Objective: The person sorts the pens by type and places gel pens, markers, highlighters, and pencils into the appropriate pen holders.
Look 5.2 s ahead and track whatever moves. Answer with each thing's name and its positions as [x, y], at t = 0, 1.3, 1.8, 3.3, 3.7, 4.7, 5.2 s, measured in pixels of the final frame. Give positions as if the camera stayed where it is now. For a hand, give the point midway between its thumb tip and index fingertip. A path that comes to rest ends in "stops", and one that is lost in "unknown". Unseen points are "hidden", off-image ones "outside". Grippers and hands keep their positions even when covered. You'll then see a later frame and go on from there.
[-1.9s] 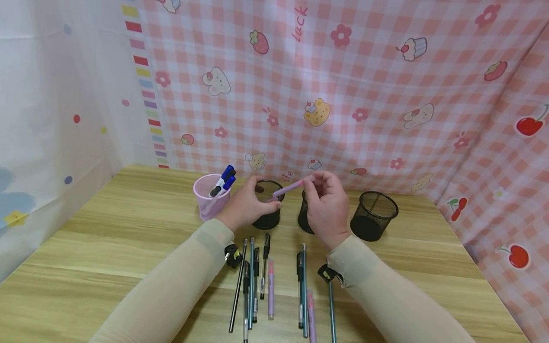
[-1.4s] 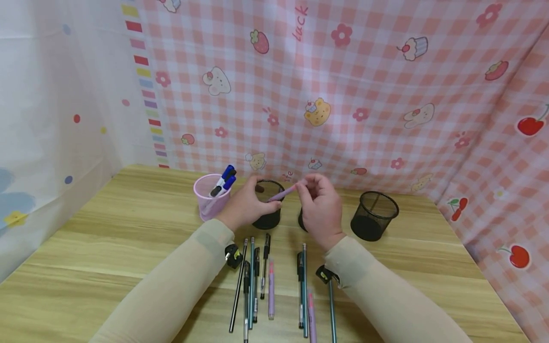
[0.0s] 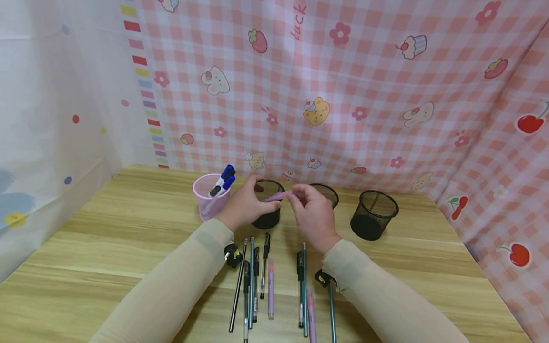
pink highlighter: [311, 317] [311, 317] [311, 317] [318, 319] [321, 317] [322, 309] [322, 291]
right hand: [287, 190] [289, 225] [307, 267] [309, 286] [310, 283] [309, 274] [310, 255]

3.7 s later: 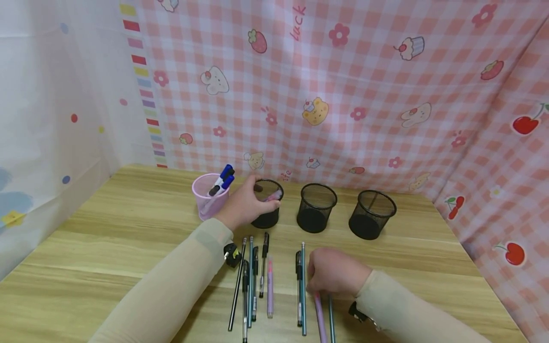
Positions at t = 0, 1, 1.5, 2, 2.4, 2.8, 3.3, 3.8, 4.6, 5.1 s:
pink highlighter: [320, 315] [320, 308] [321, 290] [314, 266] [305, 229] [304, 205] [298, 190] [287, 189] [275, 195] [274, 197]
right hand: [309, 282] [308, 273] [309, 254] [310, 230] [314, 207] [319, 189] [317, 179] [304, 179] [288, 183] [284, 186]

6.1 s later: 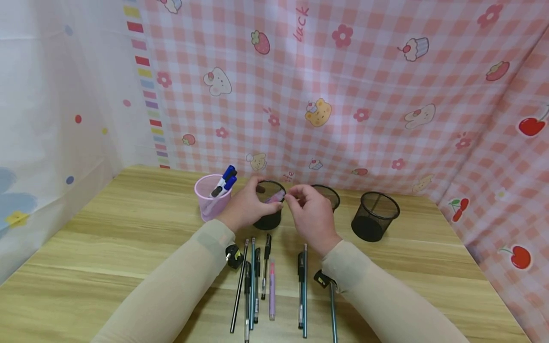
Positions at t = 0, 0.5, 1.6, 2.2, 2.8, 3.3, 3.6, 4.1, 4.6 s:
right hand: [285, 193] [271, 232] [268, 265] [273, 269] stops

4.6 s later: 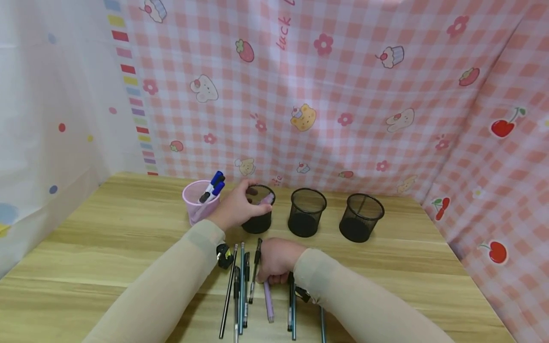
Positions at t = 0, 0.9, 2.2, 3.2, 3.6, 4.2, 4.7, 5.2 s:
pink highlighter: [268, 293] [271, 278] [284, 190] [274, 194] [270, 197] stops
right hand: [263, 276] [266, 251] [299, 178] [282, 182] [280, 187] [277, 192] [274, 194] [272, 197]

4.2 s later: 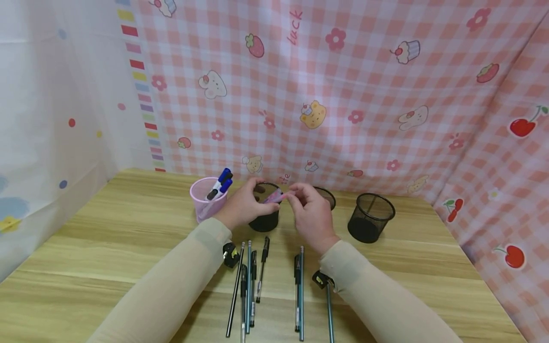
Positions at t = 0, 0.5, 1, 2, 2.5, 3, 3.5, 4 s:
right hand: [286, 190] [282, 193] [280, 195] [292, 206] [300, 211] [309, 206] [313, 192] [309, 195]

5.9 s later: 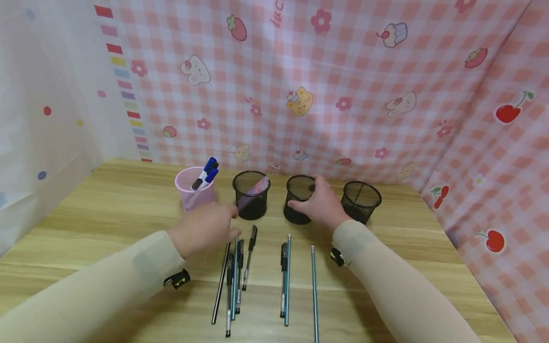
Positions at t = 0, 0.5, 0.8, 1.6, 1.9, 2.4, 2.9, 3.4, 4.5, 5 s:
black pencil: [221, 277] [221, 277] [221, 277] [221, 278] [215, 278] [206, 277] [204, 275] [205, 253] [249, 169] [267, 168]
left hand: [239, 223] [233, 230] [232, 235] [233, 237] [231, 237] [229, 238] [230, 237] [233, 214] [225, 146] [246, 152]

